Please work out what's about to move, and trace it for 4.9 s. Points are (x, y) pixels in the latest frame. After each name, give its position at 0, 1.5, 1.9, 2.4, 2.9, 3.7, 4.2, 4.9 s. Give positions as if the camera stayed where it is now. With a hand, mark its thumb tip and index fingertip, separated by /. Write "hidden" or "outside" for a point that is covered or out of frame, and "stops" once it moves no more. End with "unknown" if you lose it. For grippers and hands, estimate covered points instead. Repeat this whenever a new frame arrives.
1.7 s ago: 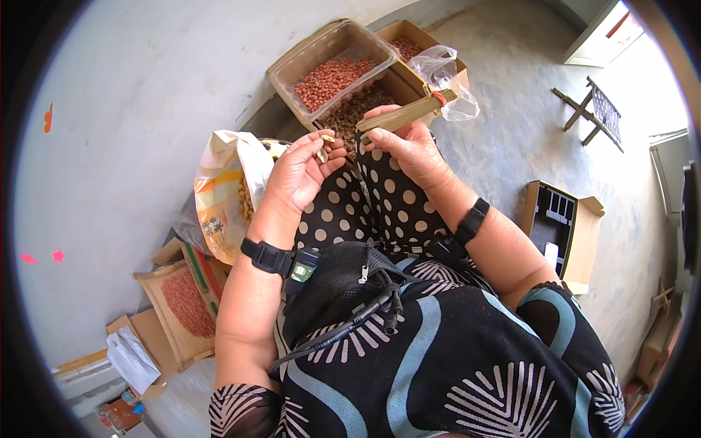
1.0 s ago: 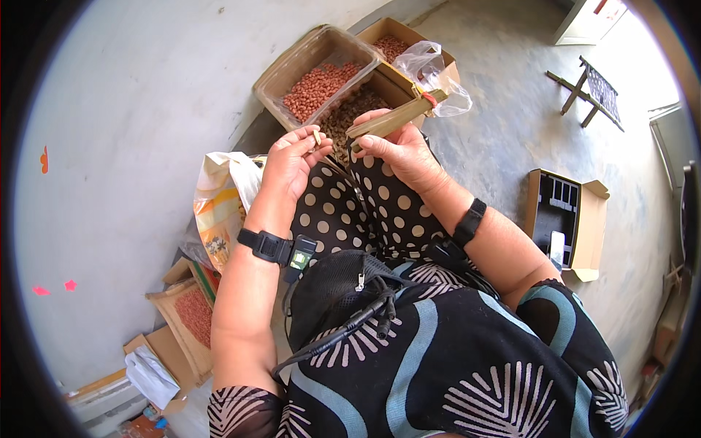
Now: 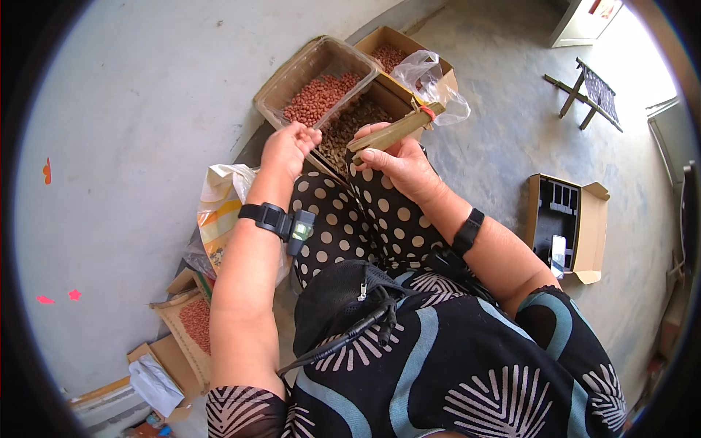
bamboo peanut-cracking tongs with red band: (396, 130) (353, 153) (358, 151) (351, 154) (354, 155) (365, 153) stops
peanut pod: hidden hidden hidden hidden (249, 215) (325, 183) stops
left hand: (298, 117)/(304, 120) (257, 232)/(255, 222) (265, 233)/(264, 221) (265, 232)/(266, 223) (248, 222)/(250, 217) (329, 193)/(322, 182) (325, 190)/(322, 185) (329, 187)/(324, 179)
right hand: (364, 153)/(362, 134) (333, 177)/(334, 158) (332, 180)/(334, 161) (328, 184)/(330, 164) (328, 187)/(328, 166) (333, 183)/(330, 168) (334, 181)/(330, 168) (337, 179)/(335, 172)

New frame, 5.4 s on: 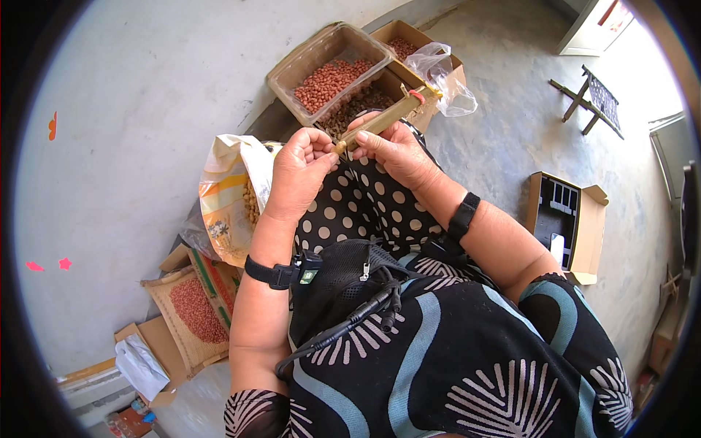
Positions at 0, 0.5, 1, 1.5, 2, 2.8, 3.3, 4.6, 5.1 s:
left hand: (336, 155)/(332, 144) (340, 156)/(336, 145) (341, 150)/(335, 141) (346, 154)/(342, 143) (344, 152)/(340, 141) (344, 142)/(345, 142) (338, 140)/(343, 140) (336, 140)/(343, 138) (327, 140)/(343, 135)
right hand: (359, 135)/(352, 130) (357, 139)/(351, 133) (352, 143)/(348, 134) (353, 148)/(350, 139) (350, 147)/(346, 136) (353, 142)/(349, 138) (354, 137)/(350, 133) (354, 133)/(352, 131) (349, 144)/(352, 132)

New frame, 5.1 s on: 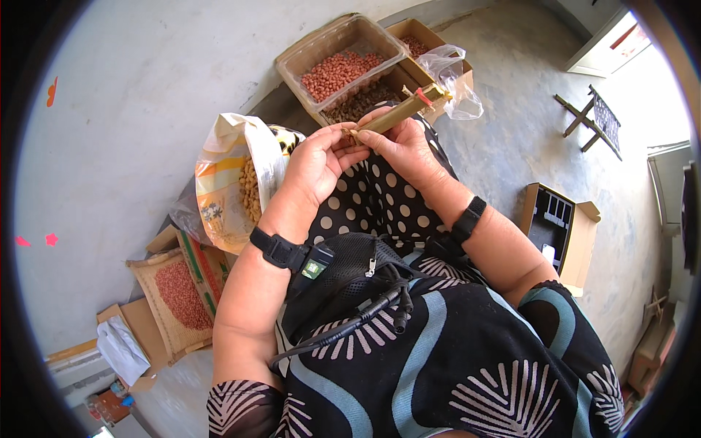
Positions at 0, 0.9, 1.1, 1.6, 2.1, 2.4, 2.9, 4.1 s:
bamboo peanut-cracking tongs with red band: (399, 113) (397, 116) (398, 115) (411, 108) (418, 105) (465, 105) (496, 113) (549, 130)
peanut pod: (353, 134) (352, 142) (352, 144) (327, 104) hidden hidden hidden hidden
left hand: (338, 129)/(354, 125) (350, 138)/(359, 133) (347, 137)/(358, 132) (327, 103)/(335, 96) (317, 111)/(322, 106) (314, 105)/(318, 104) (323, 99)/(326, 98) (362, 148)/(367, 153)
right hand: (362, 135)/(365, 123) (364, 141)/(361, 127) (364, 139)/(364, 124) (371, 131)/(376, 113) (379, 125)/(382, 110) (430, 112)/(429, 99) (465, 120)/(461, 106) (544, 132)/(535, 130)

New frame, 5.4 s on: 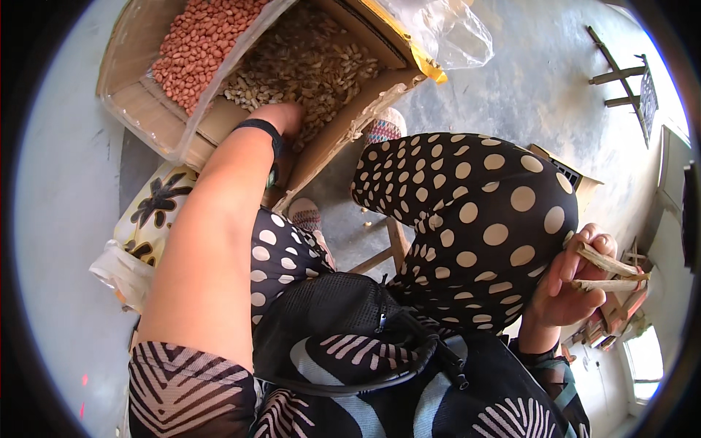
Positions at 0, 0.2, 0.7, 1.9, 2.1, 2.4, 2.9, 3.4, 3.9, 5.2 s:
bamboo peanut-cracking tongs with red band: (610, 274) (608, 282) (575, 332) (308, 335) (269, 326) (237, 320) (233, 324) (230, 326) (227, 329) (241, 322)
left hand: (288, 135)/(283, 136) (294, 125)/(289, 133) (171, 54)/(180, 54) (112, 325)/(99, 292) (160, 294)/(158, 278) (196, 266)/(194, 256) (229, 246)/(229, 237) (205, 254)/(203, 240) (192, 243)/(189, 233) (188, 259)/(185, 237)
right hand: (605, 300)/(596, 227) (599, 308)/(594, 229) (534, 341)/(550, 288) (266, 337)/(251, 295) (244, 324)/(233, 285) (228, 319)/(222, 280) (224, 319)/(219, 274) unknown

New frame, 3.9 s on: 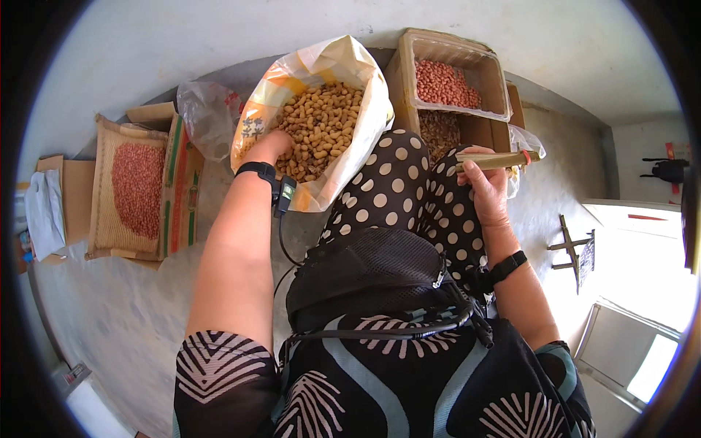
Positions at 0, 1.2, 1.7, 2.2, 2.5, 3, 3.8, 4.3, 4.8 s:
bamboo peanut-cracking tongs with red band: (497, 160) (502, 164) (504, 163) (503, 163) (503, 164) (505, 168) (524, 192) (526, 201) (532, 205)
small handful of peanut pods: hidden hidden hidden hidden hidden hidden (433, 167) (458, 206) (471, 214)
left hand: (280, 146)/(277, 140) (328, 139)/(325, 131) (297, 170)/(290, 169) (312, 156)/(312, 149) (315, 156)/(315, 144) (315, 141)/(313, 132) (430, 174)/(443, 172) (450, 211)/(463, 213) (468, 216)/(484, 210)

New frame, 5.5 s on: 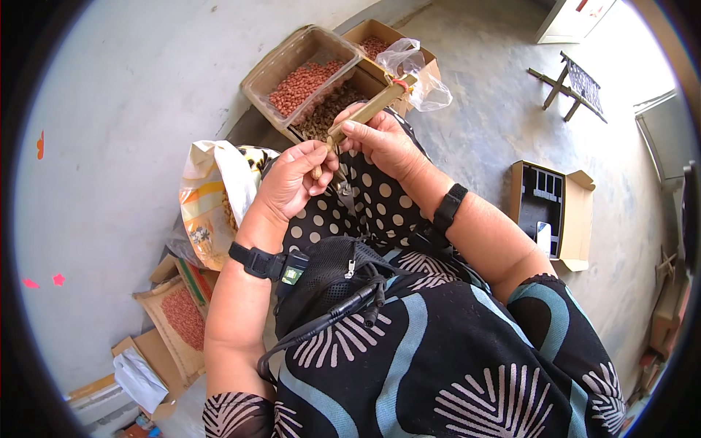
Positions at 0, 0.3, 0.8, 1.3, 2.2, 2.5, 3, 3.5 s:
left hand: (322, 148)/(330, 155) (320, 148)/(330, 157) (323, 148)/(334, 156) (324, 147)/(335, 154) (325, 138)/(334, 149) (325, 139)/(334, 150) (329, 136)/(337, 148) (333, 133)/(342, 145)

